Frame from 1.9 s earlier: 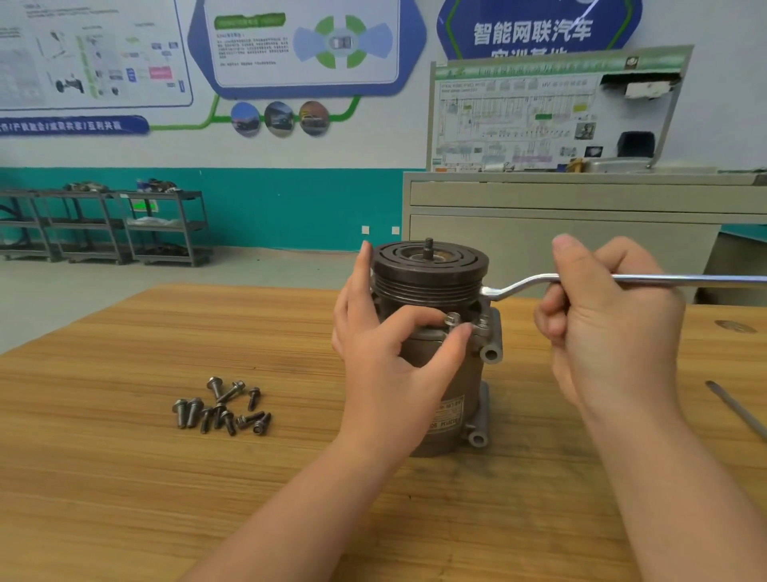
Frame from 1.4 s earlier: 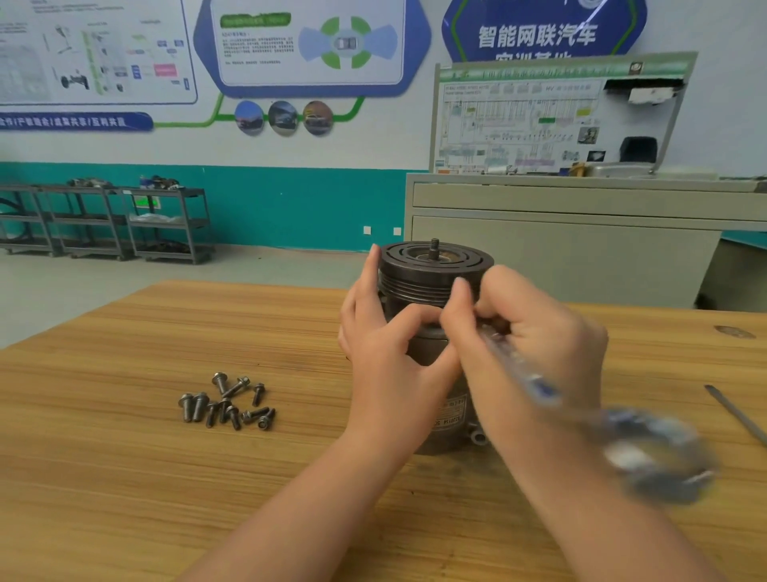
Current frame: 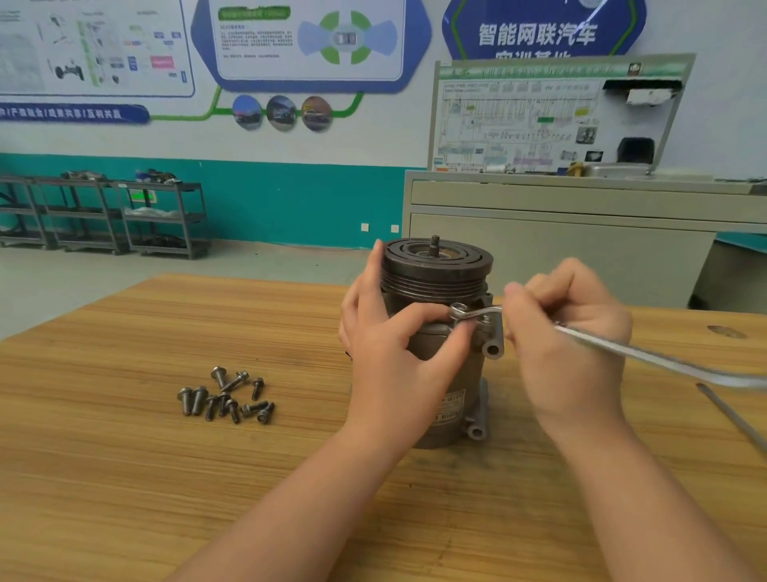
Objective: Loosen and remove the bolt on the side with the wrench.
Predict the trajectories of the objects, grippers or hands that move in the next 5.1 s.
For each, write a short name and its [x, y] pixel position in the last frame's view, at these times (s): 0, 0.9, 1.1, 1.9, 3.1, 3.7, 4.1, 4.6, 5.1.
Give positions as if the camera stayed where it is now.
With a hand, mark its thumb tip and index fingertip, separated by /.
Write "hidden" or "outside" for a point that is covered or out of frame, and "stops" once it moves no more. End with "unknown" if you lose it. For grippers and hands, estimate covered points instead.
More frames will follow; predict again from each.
silver offset ring wrench: [605, 344] [587, 375] [583, 382] [630, 305] [633, 322] [648, 315] [631, 318] [503, 352] [566, 254]

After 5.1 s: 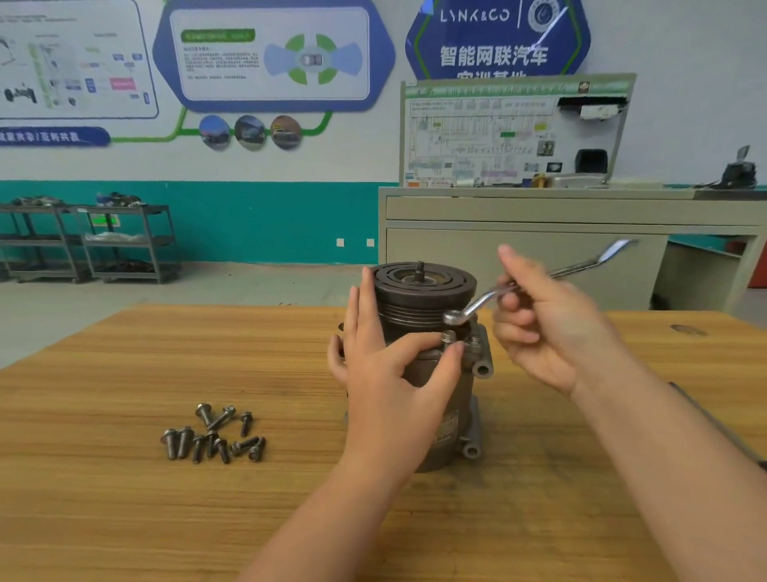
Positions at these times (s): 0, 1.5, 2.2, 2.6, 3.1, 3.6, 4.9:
silver offset ring wrench: [545, 277] [622, 253] [608, 369] [581, 289] [525, 437] [606, 275] [603, 310]
right hand: [503, 245]/[510, 277] [501, 240]/[527, 284] [495, 316]/[507, 329] [485, 282]/[503, 301] [440, 323]/[490, 371] [514, 232]/[547, 293] [504, 259]/[516, 322]

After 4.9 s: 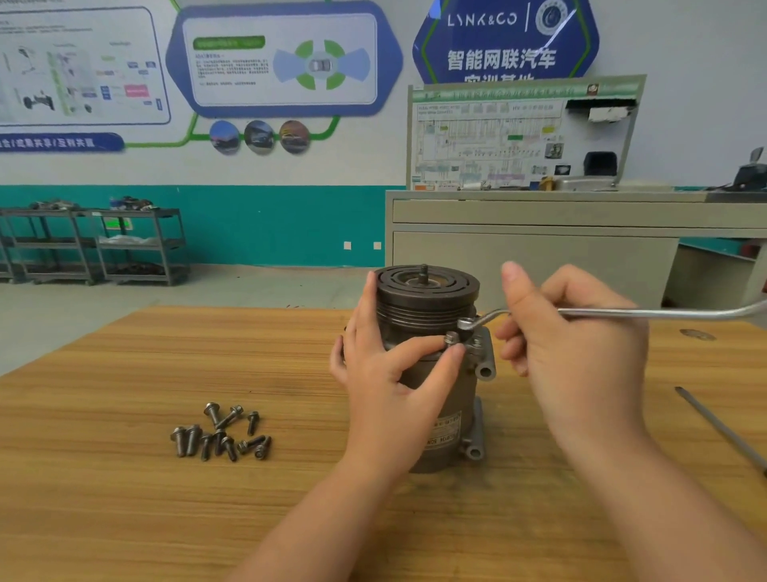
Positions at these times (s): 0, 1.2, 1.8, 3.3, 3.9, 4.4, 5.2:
silver offset ring wrench: [605, 313] [571, 301] [602, 347] [603, 388] [598, 387] [597, 381] [624, 413]
steel bolt: [452, 340] [452, 336] [455, 337] [431, 342] [285, 396] [251, 424] [275, 427]
left hand: [465, 353]/[463, 347] [466, 345]/[460, 351] [477, 336]/[448, 351] [443, 339]/[416, 357] [296, 375]/[280, 400] [251, 410]/[216, 432] [467, 367]/[405, 290]
right hand: [507, 262]/[519, 324] [490, 291]/[512, 312] [547, 290]/[548, 314] [537, 347]/[546, 349] [533, 345]/[542, 347] [547, 327]/[542, 338] [502, 322]/[519, 372]

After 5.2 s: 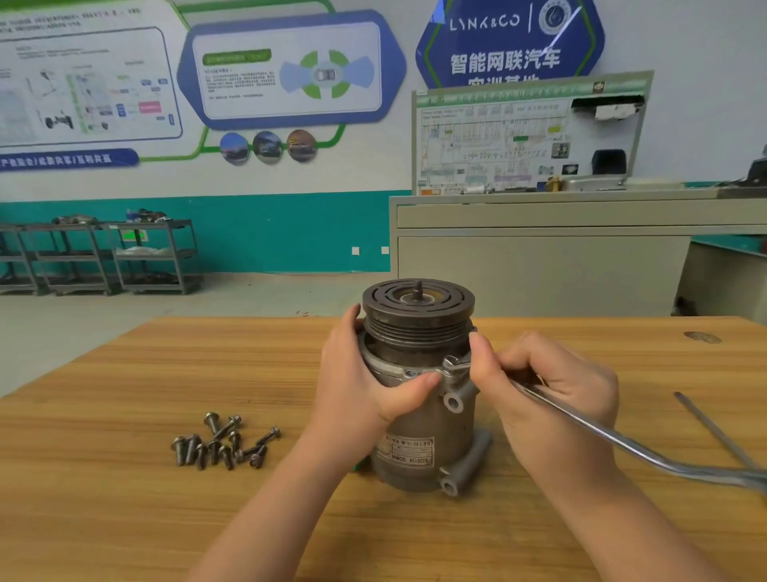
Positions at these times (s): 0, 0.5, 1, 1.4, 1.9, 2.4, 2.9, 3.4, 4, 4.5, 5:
silver offset ring wrench: [587, 424] [621, 429] [644, 452] [534, 330] [651, 334] [478, 383] [476, 384] [572, 322] [595, 367] [592, 334] [607, 351]
metal compressor with pulley: [417, 384] [423, 395] [425, 398] [423, 397] [426, 386] [429, 382] [429, 381] [414, 371] [418, 379] stops
left hand: [446, 377]/[390, 301] [471, 386]/[364, 309] [480, 385]/[363, 307] [477, 391]/[364, 311] [495, 376]/[369, 306] [440, 353]/[367, 304] [430, 343]/[365, 314] [444, 363]/[364, 291] [474, 381]/[361, 299] stops
right hand: [472, 334]/[491, 383] [536, 315]/[495, 381] [560, 343]/[519, 362] [511, 302]/[514, 327] [578, 283]/[590, 343] [490, 338]/[486, 369] [486, 337]/[481, 360] [494, 318]/[527, 322] [511, 311]/[536, 361] [512, 308]/[540, 330] [515, 302]/[539, 356]

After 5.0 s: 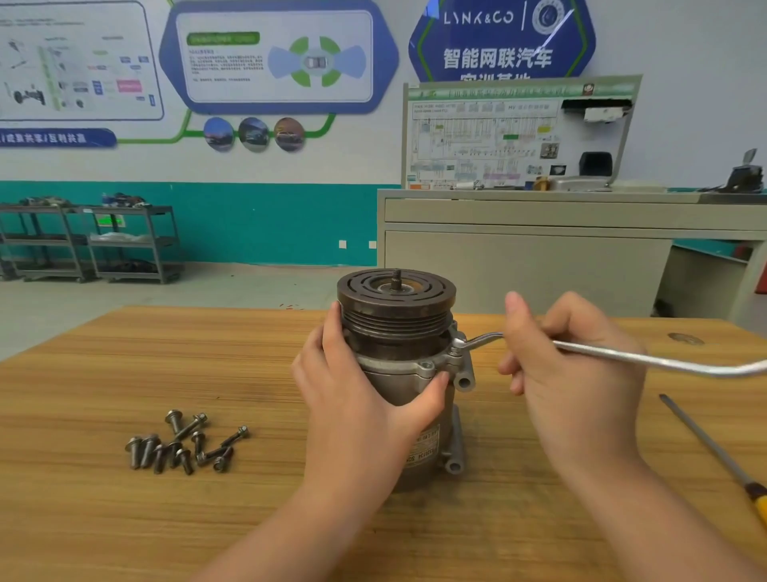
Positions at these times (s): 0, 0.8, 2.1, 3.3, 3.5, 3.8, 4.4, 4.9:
silver offset ring wrench: [605, 353] [526, 436] [602, 354] [436, 335] [410, 350] [589, 406] [579, 292] [536, 395]
left hand: [452, 384]/[343, 293] [448, 375]/[341, 296] [453, 393]/[353, 297] [451, 392]/[366, 312] [445, 386]/[349, 304] [451, 384]/[331, 297] stops
right hand: [506, 297]/[530, 357] [456, 337]/[491, 378] [496, 307]/[528, 347] [428, 326]/[451, 344] [432, 337]/[428, 352] [469, 331]/[498, 362] [498, 269]/[533, 305] [460, 325]/[492, 370]

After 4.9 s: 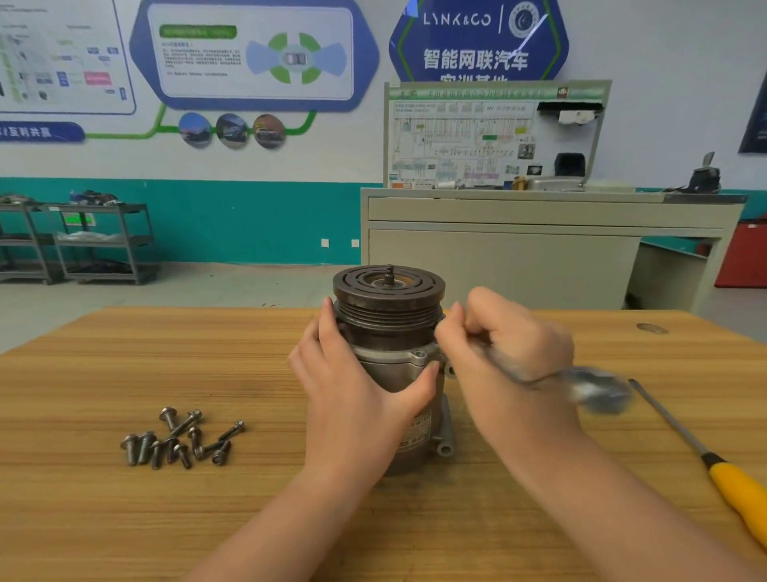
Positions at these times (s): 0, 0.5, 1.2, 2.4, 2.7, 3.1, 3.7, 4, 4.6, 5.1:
silver offset ring wrench: [521, 377] [543, 320] [576, 334] [580, 342] [522, 329] [574, 360] [582, 314] [571, 348] [447, 412] [584, 356]
left hand: [443, 371]/[332, 293] [440, 373]/[330, 296] [442, 373]/[328, 293] [440, 377]/[332, 294] [439, 378]/[334, 296] [439, 376]/[333, 295] [439, 377]/[335, 291] [440, 377]/[334, 290] [439, 360]/[402, 294] [457, 366]/[462, 338]
right hand: [451, 316]/[482, 355] [481, 302]/[489, 316] [478, 290]/[495, 343] [478, 292]/[501, 328] [451, 305]/[480, 338] [465, 319]/[500, 336] [504, 270]/[513, 326] [472, 299]/[505, 342] [406, 324]/[460, 359] [520, 293]/[478, 332]

